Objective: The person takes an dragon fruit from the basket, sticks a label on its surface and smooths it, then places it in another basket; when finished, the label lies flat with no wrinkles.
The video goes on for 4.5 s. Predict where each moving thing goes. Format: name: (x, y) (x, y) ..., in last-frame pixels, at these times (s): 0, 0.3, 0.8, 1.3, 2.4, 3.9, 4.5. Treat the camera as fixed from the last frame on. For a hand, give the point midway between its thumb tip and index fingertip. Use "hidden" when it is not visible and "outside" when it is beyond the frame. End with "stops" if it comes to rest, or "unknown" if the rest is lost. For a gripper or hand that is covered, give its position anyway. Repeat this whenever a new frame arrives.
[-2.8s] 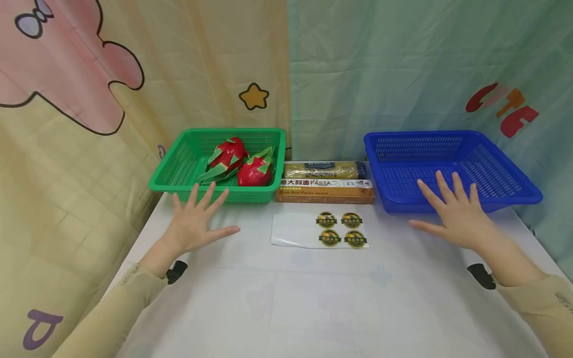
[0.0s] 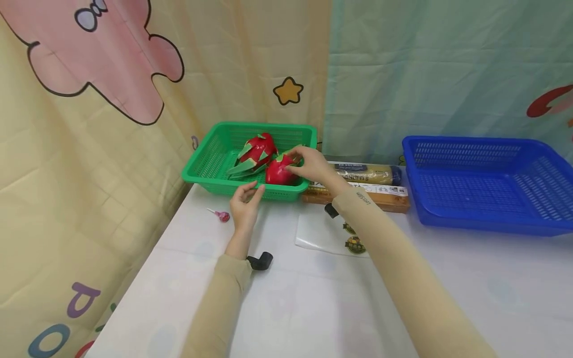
red dragon fruit: (281, 172) (281, 171) (282, 172) (282, 172) (308, 187) (354, 299) (351, 297)
left hand: (257, 184) (258, 184) (258, 184) (257, 185) (257, 184) (341, 295) (337, 294)
right hand: (284, 162) (283, 166) (286, 171) (287, 175) (321, 177) (370, 289) (366, 286)

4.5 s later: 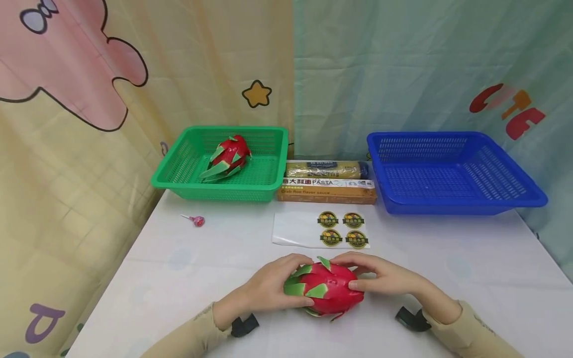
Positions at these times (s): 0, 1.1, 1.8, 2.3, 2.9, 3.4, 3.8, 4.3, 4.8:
red dragon fruit: (328, 287) (326, 290) (326, 290) (326, 290) (330, 288) (328, 278) (327, 272) (329, 273) (331, 275)
round black and gold label: (330, 238) (330, 238) (330, 238) (331, 238) (350, 235) (345, 256) (337, 263) (337, 267) (341, 271)
left hand: (314, 285) (314, 230) (309, 233) (308, 233) (336, 280) (329, 275) (330, 269) (331, 273) (337, 270)
right hand: (340, 275) (334, 229) (331, 234) (333, 232) (353, 229) (349, 249) (340, 258) (338, 261) (339, 266)

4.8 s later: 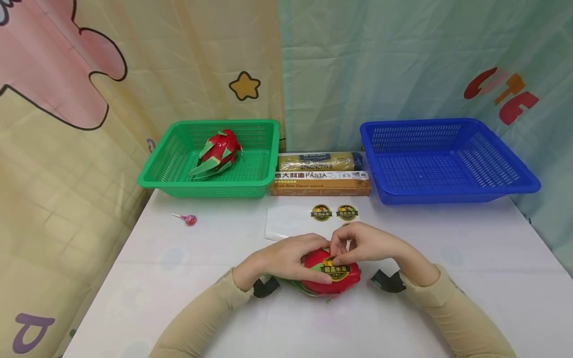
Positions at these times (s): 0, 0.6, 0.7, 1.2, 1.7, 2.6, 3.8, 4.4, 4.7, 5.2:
red dragon fruit: (326, 271) (326, 272) (327, 272) (329, 271) (330, 270) (316, 225) (315, 233) stops
round black and gold label: (336, 268) (336, 269) (337, 269) (336, 268) (335, 272) (326, 233) (325, 239) (325, 235) stops
left hand: (332, 267) (333, 261) (333, 259) (339, 263) (338, 273) (316, 220) (314, 227) (313, 229) (311, 225) (308, 216)
right hand: (334, 262) (336, 262) (339, 259) (338, 258) (336, 257) (320, 221) (321, 215) (319, 219) (320, 217) (323, 214)

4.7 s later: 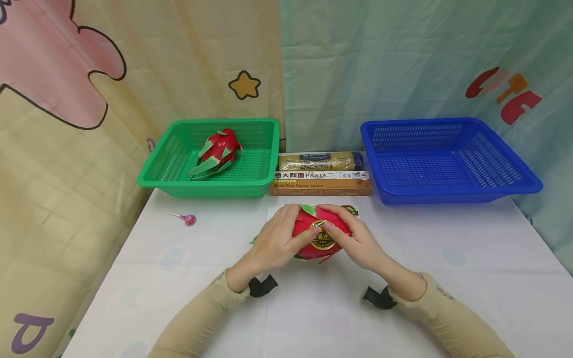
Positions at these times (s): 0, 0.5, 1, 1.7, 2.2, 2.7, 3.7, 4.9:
red dragon fruit: (314, 233) (316, 232) (314, 233) (312, 230) (312, 229) (309, 233) (380, 176) (413, 161)
round black and gold label: (323, 235) (325, 234) (323, 235) (320, 231) (320, 232) (320, 236) (388, 186) (414, 169)
left hand: (310, 225) (307, 216) (309, 224) (310, 227) (312, 231) (305, 224) (322, 179) (386, 188)
right hand: (320, 218) (323, 214) (315, 225) (320, 219) (322, 217) (320, 219) (385, 179) (420, 165)

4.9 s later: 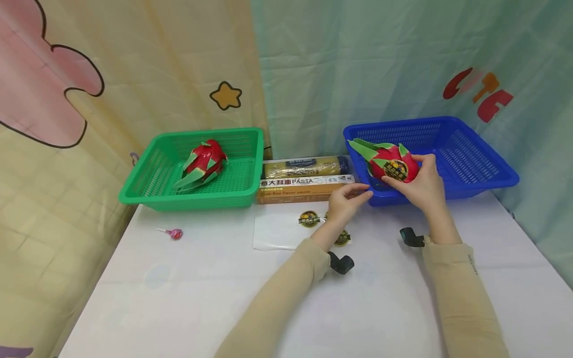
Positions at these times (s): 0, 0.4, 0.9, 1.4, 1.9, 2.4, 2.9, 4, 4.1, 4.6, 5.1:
red dragon fruit: (391, 163) (393, 168) (391, 174) stops
left hand: (371, 189) (371, 191) (371, 190) (329, 194) (231, 192) (190, 137) (189, 120) (190, 152) (191, 151) (193, 150) (191, 145)
right hand: (402, 166) (402, 169) (401, 169) (404, 160) (344, 162) (260, 181) (247, 187) stops

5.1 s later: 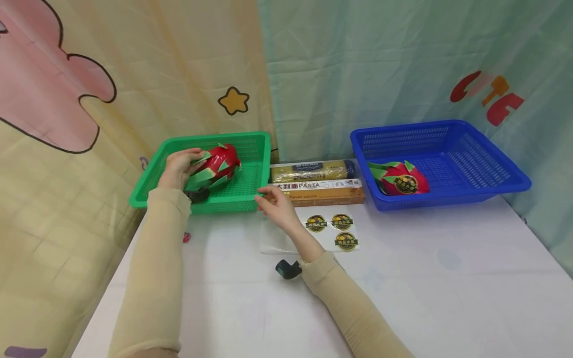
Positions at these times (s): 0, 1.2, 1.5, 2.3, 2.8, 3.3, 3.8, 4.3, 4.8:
red dragon fruit: (216, 165) (313, 248) (317, 268) (315, 276) (313, 278) (307, 263) stops
left hand: (199, 149) (290, 227) (296, 255) (307, 279) (304, 276) (278, 241) (294, 222) (297, 228) (296, 230)
right hand: (254, 193) (319, 240) (326, 265) (328, 269) (328, 266) (339, 244) (322, 218) stops

